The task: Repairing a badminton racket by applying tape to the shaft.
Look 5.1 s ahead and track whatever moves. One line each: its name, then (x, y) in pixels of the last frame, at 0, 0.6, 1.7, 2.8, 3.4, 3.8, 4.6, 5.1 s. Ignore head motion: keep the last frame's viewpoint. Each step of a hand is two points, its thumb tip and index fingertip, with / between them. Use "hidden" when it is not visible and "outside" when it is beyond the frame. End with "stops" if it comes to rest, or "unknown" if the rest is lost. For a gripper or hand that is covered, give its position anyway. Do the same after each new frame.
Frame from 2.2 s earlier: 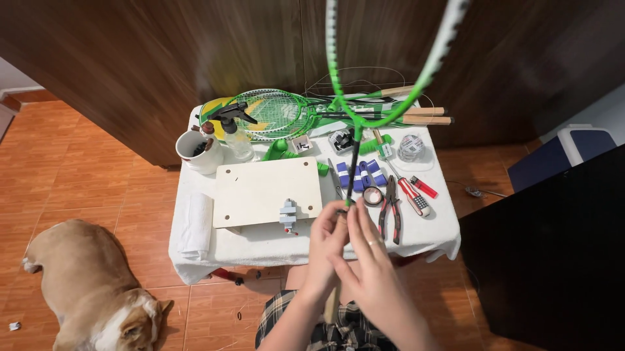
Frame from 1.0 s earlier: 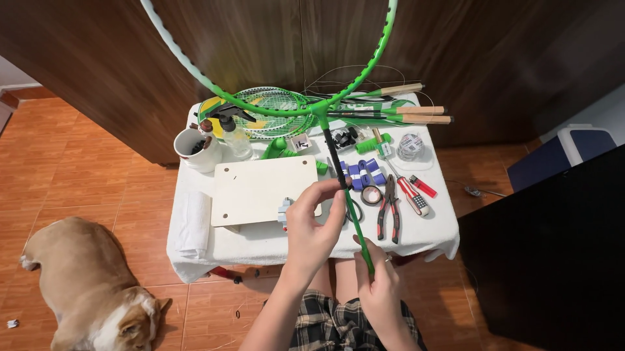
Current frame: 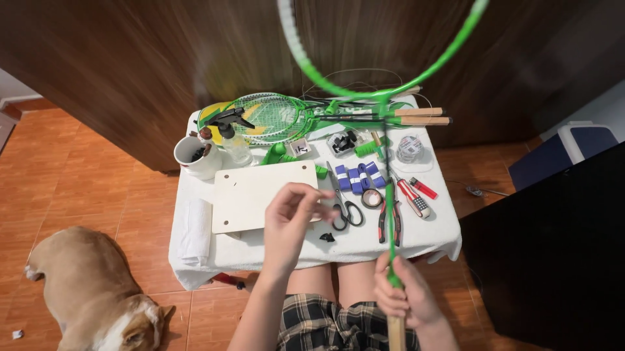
green and white unstrung badminton racket: (385, 137) (392, 129) (338, 131) (320, 146) (325, 146) (332, 141) (326, 146) (330, 142)
left hand: (313, 194)/(318, 197) (326, 233)/(328, 226) (342, 227)/(342, 215) (338, 194)/(339, 192) (338, 196)/(340, 197) (340, 198)/(344, 189) (338, 194)/(347, 193) (353, 205)/(347, 192)
right hand: (396, 258)/(380, 273) (401, 251)/(378, 260) (378, 259)/(380, 232) (368, 271)/(379, 247) (366, 278)/(376, 252) (369, 273)/(379, 248) (373, 272)/(380, 249) (369, 278)/(372, 254)

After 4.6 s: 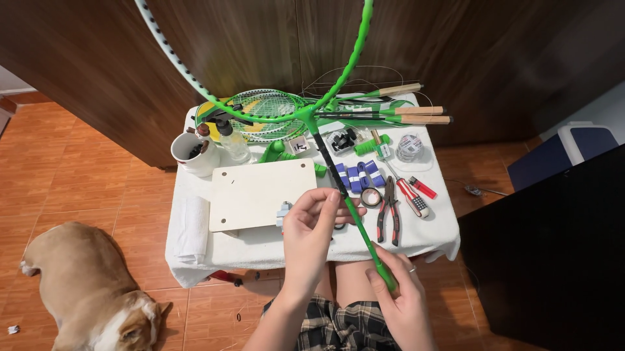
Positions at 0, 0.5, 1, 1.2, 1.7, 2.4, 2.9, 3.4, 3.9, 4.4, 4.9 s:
green and white unstrung badminton racket: (322, 147) (327, 143) (336, 138) (339, 139) (346, 138) (331, 148) (328, 150) (332, 149) (332, 149) (329, 150) (327, 151)
left hand: (335, 195)/(343, 195) (350, 206)/(343, 193) (328, 195)/(341, 197) (329, 196)/(334, 188) (350, 205)/(349, 188) (349, 202)/(348, 202) (347, 203)/(346, 205) (348, 205)/(349, 207) (352, 208)/(349, 204) (352, 209)/(345, 208) (350, 207)/(338, 209)
right hand: (370, 273)/(377, 250) (366, 279)/(369, 255) (374, 279)/(365, 253) (377, 278)/(359, 255) (379, 275)/(357, 258) (382, 266)/(382, 242) (382, 267)/(382, 243) (380, 271)/(376, 246) (382, 274)/(377, 248) (385, 273)/(383, 248) (386, 274)/(383, 252)

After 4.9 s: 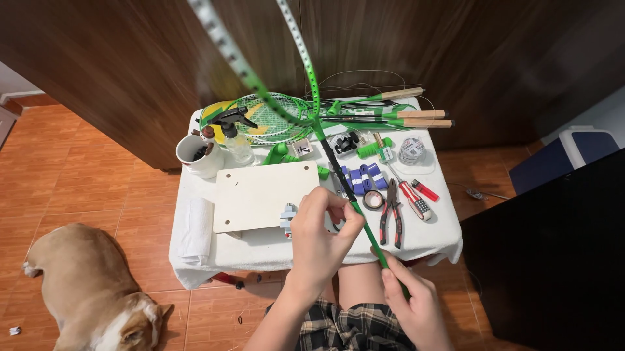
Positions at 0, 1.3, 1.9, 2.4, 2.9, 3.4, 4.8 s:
green and white unstrung badminton racket: (329, 152) (324, 152) (328, 151) (321, 153) (314, 153) (329, 150) (333, 152)
left hand: (353, 208)/(341, 210) (350, 209)/(342, 205) (344, 201)/(339, 194) (344, 206)/(336, 205) (339, 201)/(325, 201) (346, 207)/(342, 190) (345, 214)/(343, 202)
right hand: (387, 275)/(385, 254) (381, 269)/(385, 247) (382, 272)/(381, 247) (379, 265)/(381, 241) (375, 268)/(375, 244) (380, 271)/(369, 248) (379, 280)/(358, 264)

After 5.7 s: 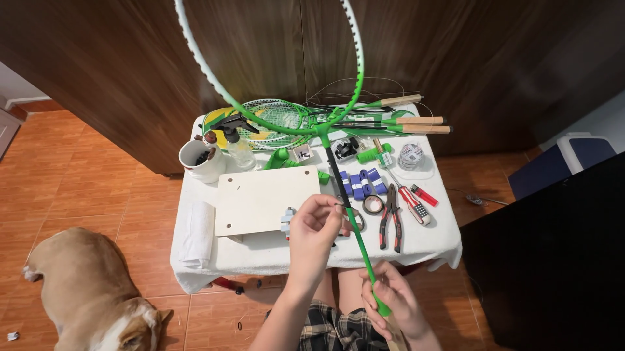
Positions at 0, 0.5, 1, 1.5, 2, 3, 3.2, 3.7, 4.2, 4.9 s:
green and white unstrung badminton racket: (333, 162) (335, 163) (335, 160) (336, 160) (335, 165) (359, 160) (351, 162) (349, 164) (341, 166) (350, 160)
left hand: (340, 208)/(340, 206) (342, 211)/(343, 204) (338, 202)/(338, 207) (343, 212)/(359, 202) (339, 208)/(345, 213) (363, 232)/(360, 198) (351, 211)/(358, 201) (353, 217)/(350, 205) (353, 213)/(344, 213) (343, 216)/(354, 210)
right hand: (378, 282)/(363, 276) (369, 277)/(357, 269) (376, 276)/(359, 278) (384, 278)/(363, 285) (378, 293)/(367, 274) (388, 278)/(368, 282) (383, 280)/(363, 277) (380, 286)/(368, 276) (378, 288)/(370, 274) (397, 283)/(376, 291)

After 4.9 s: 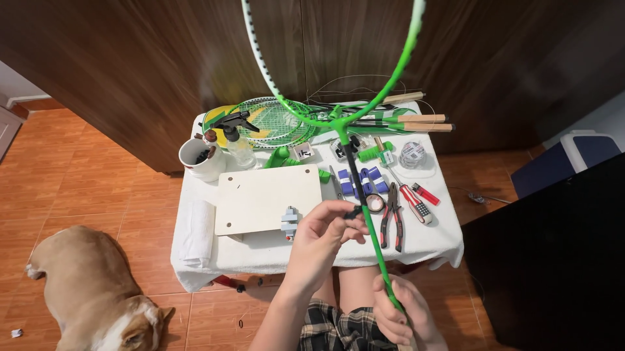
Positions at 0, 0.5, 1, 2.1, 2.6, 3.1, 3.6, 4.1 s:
green and white unstrung badminton racket: (351, 158) (353, 157) (349, 157) (339, 163) (372, 157) (377, 159) (379, 155) (375, 159)
crumpled black tape scrap: hidden hidden hidden hidden (333, 239) (333, 239) (329, 238) (321, 230)
left hand: (344, 214)/(354, 208) (349, 216)/(353, 207) (348, 212)/(355, 204) (336, 200)/(337, 199) (338, 205)/(338, 198) (326, 240)/(324, 239) (329, 245)/(325, 235) (318, 231)/(316, 227)
right hand: (398, 281)/(377, 289) (398, 278)/(376, 286) (394, 280)/(370, 284) (378, 271)/(364, 263) (398, 268)/(375, 263) (404, 269)/(381, 265) stops

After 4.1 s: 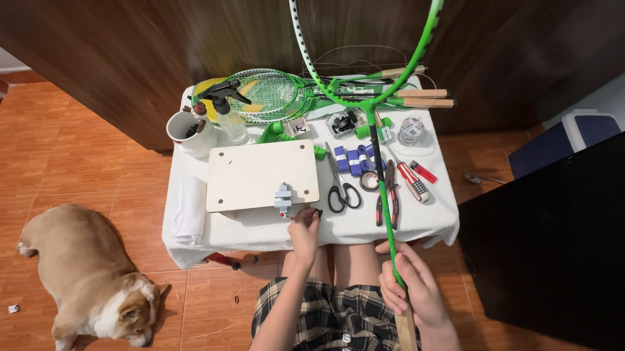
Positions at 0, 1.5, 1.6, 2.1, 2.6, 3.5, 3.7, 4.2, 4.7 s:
green and white unstrung badminton racket: (375, 139) (371, 143) (370, 145) (378, 143) (368, 147) (366, 139) (368, 140) (365, 141) (354, 150)
left hand: (315, 214)/(313, 210) (319, 215)/(319, 211) (321, 217)/(320, 213) (315, 214)/(313, 209) (318, 214)/(313, 214) (310, 224)/(309, 218) (309, 227)/(308, 217) (326, 241)/(319, 234) (353, 199)/(353, 189)
right hand: (402, 255)/(379, 250) (401, 258)/(378, 253) (402, 258)/(378, 254) (405, 258)/(382, 252) (400, 260)/(377, 255) (399, 253)/(373, 253) (398, 253)/(374, 253) (388, 254)/(367, 246) (368, 254)/(351, 247)

